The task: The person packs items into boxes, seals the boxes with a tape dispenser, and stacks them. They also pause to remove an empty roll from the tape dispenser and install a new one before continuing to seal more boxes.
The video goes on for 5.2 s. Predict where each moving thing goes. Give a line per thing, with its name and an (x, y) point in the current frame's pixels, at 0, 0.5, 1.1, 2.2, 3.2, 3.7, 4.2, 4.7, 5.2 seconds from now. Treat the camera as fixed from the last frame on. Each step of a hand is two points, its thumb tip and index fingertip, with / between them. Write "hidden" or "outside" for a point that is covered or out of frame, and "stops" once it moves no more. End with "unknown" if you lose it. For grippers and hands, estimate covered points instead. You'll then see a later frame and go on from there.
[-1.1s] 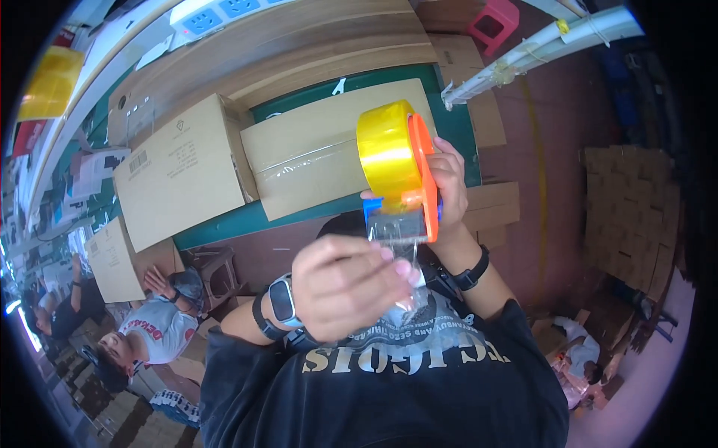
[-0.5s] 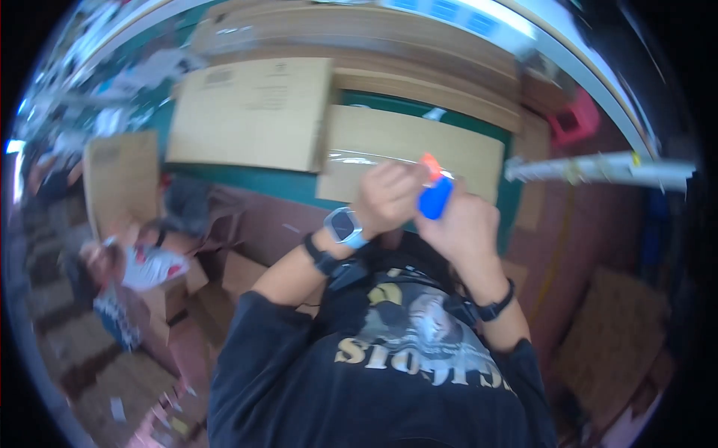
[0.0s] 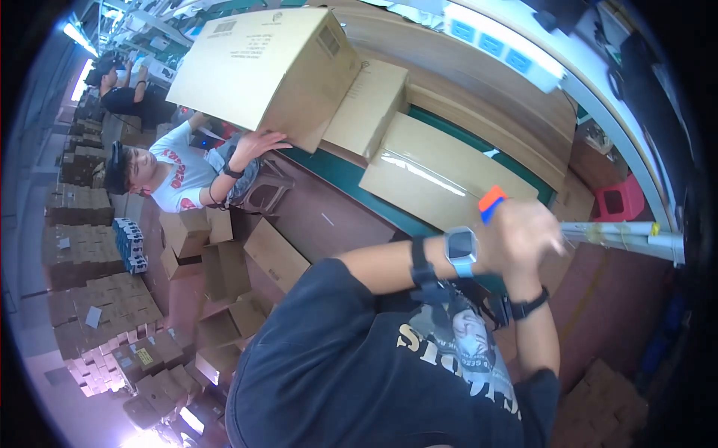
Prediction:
orange and blue tape dispenser with yellow roll: (494, 206) (525, 259) (520, 278) (508, 247) (543, 288) (543, 271) (451, 335) (444, 365) (521, 254)
long taped cardboard box: (443, 179) (443, 179) (443, 179) (438, 192) (468, 232) (468, 232) (468, 232) (468, 232) (456, 232)
scrap of clear tape: hidden (590, 153) (575, 237) hidden hidden hidden hidden hidden hidden
left hand: (537, 236)/(543, 233) (583, 150)/(588, 147) (572, 236)/(573, 234) (398, 146)/(367, 140) (512, 248)/(519, 217) (511, 248)/(520, 217) (489, 300)/(501, 299) (497, 303)/(506, 302) (407, 212)/(407, 219)
right hand: (491, 229)/(510, 225) (513, 269)/(535, 259) (510, 288)/(529, 279) (520, 252)/(510, 251) (553, 291)/(553, 278) (549, 258)/(543, 256) (451, 332)/(465, 328) (454, 361)/(457, 350) (527, 264)/(533, 244)

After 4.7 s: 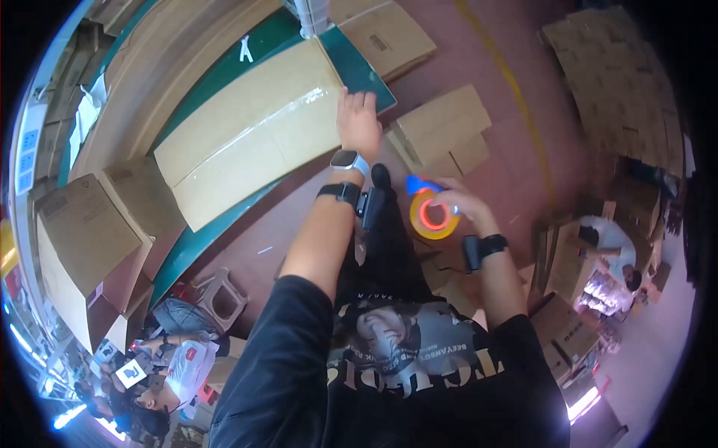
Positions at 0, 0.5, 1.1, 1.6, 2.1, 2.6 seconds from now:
orange and blue tape dispenser with yellow roll: (432, 209) (314, 69) (423, 66) (364, 48) (431, 159) (438, 189)
long taped cardboard box: (256, 132) (261, 146) (306, 149) (318, 143) (335, 122) (317, 131)
left hand: (371, 116)/(373, 103) (224, 197)/(241, 194) (348, 83)/(296, 82) (349, 83)/(302, 80) (408, 136)/(399, 118) (392, 112)/(386, 100)
right hand: (431, 196)/(422, 183) (327, 63)/(312, 48) (426, 58)/(405, 41) (350, 46)/(351, 49) (432, 168)/(430, 151) (439, 191)/(438, 180)

